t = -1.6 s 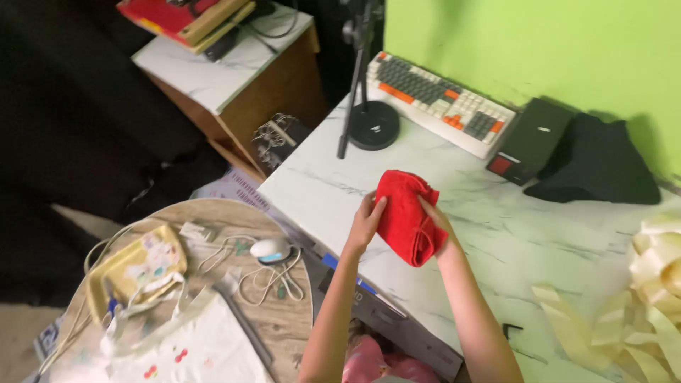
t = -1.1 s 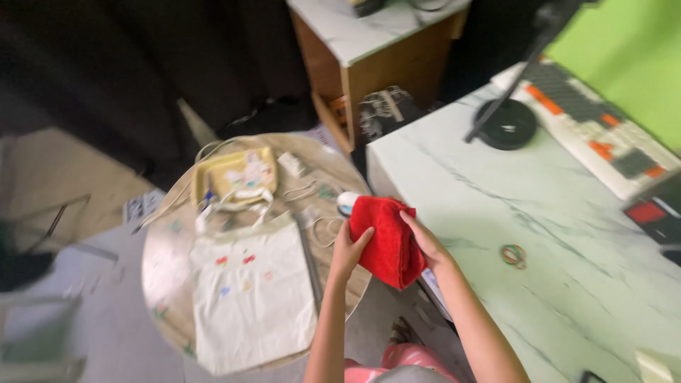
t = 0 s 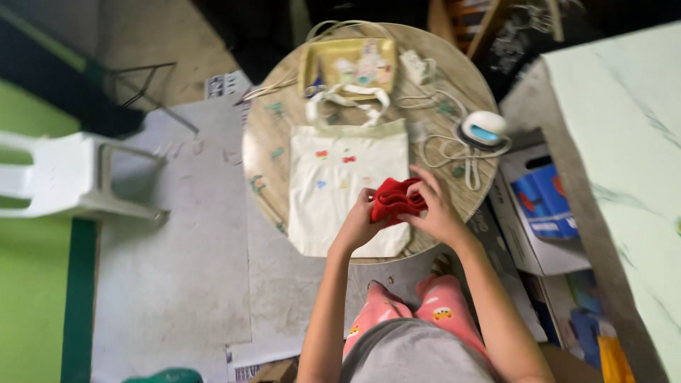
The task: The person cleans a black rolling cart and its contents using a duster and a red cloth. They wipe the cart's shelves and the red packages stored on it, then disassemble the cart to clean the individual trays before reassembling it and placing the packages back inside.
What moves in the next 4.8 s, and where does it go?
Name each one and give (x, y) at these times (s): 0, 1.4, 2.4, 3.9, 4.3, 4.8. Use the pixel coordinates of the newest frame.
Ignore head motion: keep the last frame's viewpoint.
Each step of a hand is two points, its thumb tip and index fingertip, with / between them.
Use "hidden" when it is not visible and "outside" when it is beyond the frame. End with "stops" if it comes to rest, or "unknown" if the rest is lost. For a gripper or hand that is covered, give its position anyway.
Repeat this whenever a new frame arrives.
folded red cloth: (397, 201) (598, 161) (636, 150) (636, 150) (636, 150) hidden
left hand: (394, 221)/(394, 201) (597, 147)/(603, 131) (588, 185)/(595, 176) outside outside outside
right hand: (402, 217)/(410, 195) (648, 145)/(675, 124) (599, 215)/(654, 199) outside outside outside

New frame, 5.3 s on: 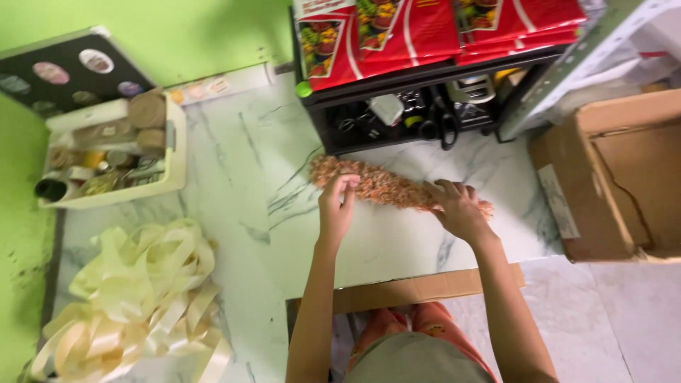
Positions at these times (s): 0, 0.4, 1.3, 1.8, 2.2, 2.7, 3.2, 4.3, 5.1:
fluffy orange duster: (396, 189) (408, 199) stops
black two-tier cart: (415, 96) (415, 96) (415, 96) (415, 96) (432, 78) (409, 90) (363, 103) (282, 169) (234, 293)
red photo paper package: (406, 27) (406, 27) (406, 5) (387, 12) (387, 12) (353, 26) (299, 49) (201, 154) (137, 330)
red photo paper package: (328, 45) (328, 45) (338, 19) (324, 11) (317, 30) (289, 44) (239, 69) (149, 200) outside
red photo paper package: (519, 17) (519, 17) (519, 17) (519, 17) (519, 17) outside (436, 16) (307, 74) (212, 196)
left hand: (351, 184)/(356, 177) (359, 97)/(352, 81) (339, 9)/(311, 15) (345, 27)/(309, 18) (315, 60)/(328, 73) (285, 72)/(289, 74) (231, 98)/(246, 104) (159, 229)/(177, 224) outside
right hand: (433, 209)/(428, 183) (434, 102)/(434, 65) (407, 44)/(423, 13) (437, 19)/outside (517, 44)/(580, 11) (490, 61)/(569, 31) (443, 75)/(504, 41) (361, 102)/(380, 72) (271, 173)/(267, 162)

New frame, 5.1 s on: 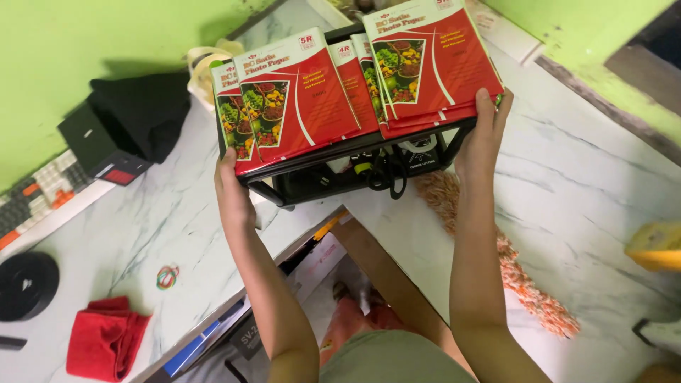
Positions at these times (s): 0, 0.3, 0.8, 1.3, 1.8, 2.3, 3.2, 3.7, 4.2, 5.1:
fluffy orange duster: (504, 261) (504, 261) (504, 261) (504, 261) (504, 261) (504, 261) (496, 191) (202, 200) (165, 202) outside
black two-tier cart: (356, 144) (319, 151) (258, 161) (248, 180) stops
red photo paper package: (296, 94) (248, 111) (171, 130) (143, 145) (121, 157) (151, 144) (151, 144) (151, 144) (139, 171) outside
red photo paper package: (231, 115) (182, 141) (101, 174) (87, 204) stops
red photo paper package: (431, 59) (372, 62) (294, 70) (292, 81) stops
left hand: (226, 150)/(241, 143) (186, 175)/(202, 166) (117, 200)/(141, 188) (114, 194)/(93, 186) (107, 187)/(92, 180) (214, 232)/(218, 220) (416, 217)/(418, 202) (99, 205)/(78, 199) (111, 159)/(106, 162) (33, 303)/(57, 268)
right hand: (486, 91)/(491, 79) (428, 85)/(430, 77) (352, 89)/(357, 81) (203, 160)/(200, 130) (148, 174)/(159, 136) (242, 242)/(239, 226) (489, 238)/(495, 218) (250, 199)/(229, 193) (226, 199)/(212, 183) (133, 333)/(94, 317)

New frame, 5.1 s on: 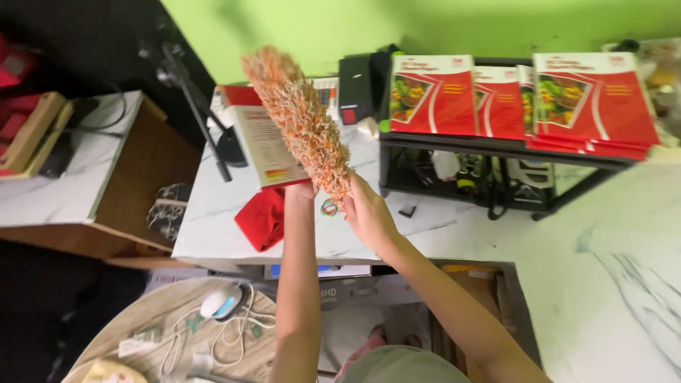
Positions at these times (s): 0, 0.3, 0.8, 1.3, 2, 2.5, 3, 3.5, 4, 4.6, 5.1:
fluffy orange duster: (312, 138) (326, 189) (341, 183) (393, 106) (509, 131) (513, 130) (479, 125) (282, 201) (358, 211) (419, 142) outside
red photo paper package: (266, 136) (282, 165) (306, 173) (322, 168) (322, 168) (322, 168) (322, 168) (322, 168) hidden hidden hidden
red photo paper package: (431, 96) (431, 96) (431, 96) (431, 96) (426, 94) (432, 94) (364, 101) (277, 173) (311, 178) (315, 174) (315, 174)
red photo paper package: (592, 98) (592, 98) (592, 98) (592, 98) (592, 98) (592, 98) (592, 98) (592, 98) (592, 98) (592, 98) (576, 107)
left hand: (290, 138)/(312, 128) (294, 179)/(300, 175) (290, 174)/(287, 170) (362, 115)/(363, 101) (401, 97)/(392, 89) (401, 80)/(400, 69) (325, 121)/(332, 112) (300, 193)/(308, 190) (287, 179)/(288, 179) (363, 119)/(365, 111) (552, 106)/(533, 102)
right hand: (347, 195)/(346, 164) (347, 220)/(343, 203) (361, 220)/(360, 202) (420, 191)/(428, 160) (506, 170)/(505, 159) (506, 176)/(514, 155) (464, 175)/(470, 156) (327, 241)/(323, 212) (372, 237)/(377, 220) (440, 222)/(451, 192) (663, 160)/(670, 155)

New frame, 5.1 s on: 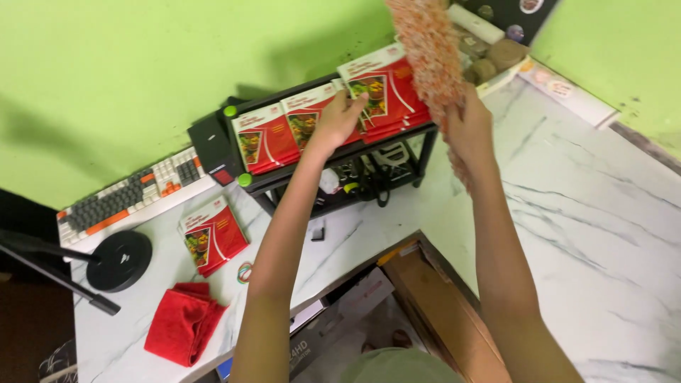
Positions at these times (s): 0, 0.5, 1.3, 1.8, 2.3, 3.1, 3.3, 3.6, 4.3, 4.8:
fluffy orange duster: (436, 74) (409, 64) (321, 125) (235, 291) (248, 297) (264, 230) (339, 147) (432, 70) (412, 70) (340, 100)
red photo paper package: (383, 87) (377, 89) (272, 148) (126, 257) (173, 277) (214, 248) stops
red photo paper package: hidden hidden hidden (392, 104) (392, 104) (392, 104) (392, 104) (383, 92) (378, 77) (321, 56)
left hand: (365, 94)/(355, 95) (356, 80)/(352, 98) (245, 160)/(248, 142) (138, 282)/(149, 266) (162, 300)/(165, 287) (181, 210)/(172, 203) (268, 159)/(274, 151) (365, 107)/(353, 90) (370, 75)/(376, 77) (301, 91)/(307, 81)
right hand: (450, 103)/(454, 98) (434, 79)/(432, 66) (364, 179)/(356, 161) (252, 297)/(234, 278) (258, 298)/(248, 286) (327, 263)/(315, 240) (387, 207)/(383, 180) (441, 118)/(462, 91) (431, 113)/(444, 85) (388, 145)/(387, 127)

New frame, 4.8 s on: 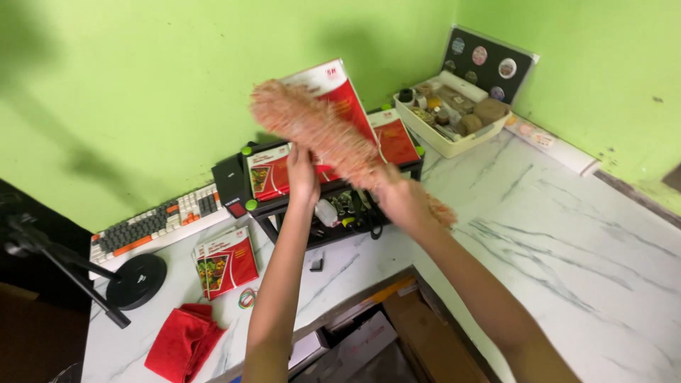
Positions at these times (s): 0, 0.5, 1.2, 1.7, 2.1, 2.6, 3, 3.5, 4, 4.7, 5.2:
fluffy orange duster: (340, 147) (284, 229) (257, 271) (325, 199) (415, 131) (409, 130) (385, 155) (381, 146) (289, 223) (273, 285) (319, 222)
red photo paper package: (328, 115) (204, 174) (227, 278) (224, 274) (224, 274) (224, 274) (224, 274) (224, 274) (224, 274) hidden hidden
red photo paper package: (392, 138) (392, 138) (392, 138) (392, 138) (374, 149) (378, 139) (390, 123) (314, 157) (223, 226) (228, 276) (251, 268)
left hand: (310, 141)/(316, 134) (189, 212)/(189, 195) (210, 288)/(207, 286) (259, 205)/(259, 198) (363, 165)/(352, 154) (363, 128)/(355, 145) (361, 133)/(365, 126) (289, 180)/(292, 172) (208, 259)/(207, 244) (224, 277)/(222, 272) (239, 210)/(236, 199)
right hand: (380, 184)/(379, 170) (297, 234)/(290, 233) (287, 286)/(278, 268) (353, 241)/(355, 218) (429, 170)/(428, 166) (424, 162)/(435, 154) (417, 191)/(420, 174) (402, 201)/(400, 190) (309, 247)/(298, 237) (303, 302)/(298, 289) (358, 263)/(354, 245)

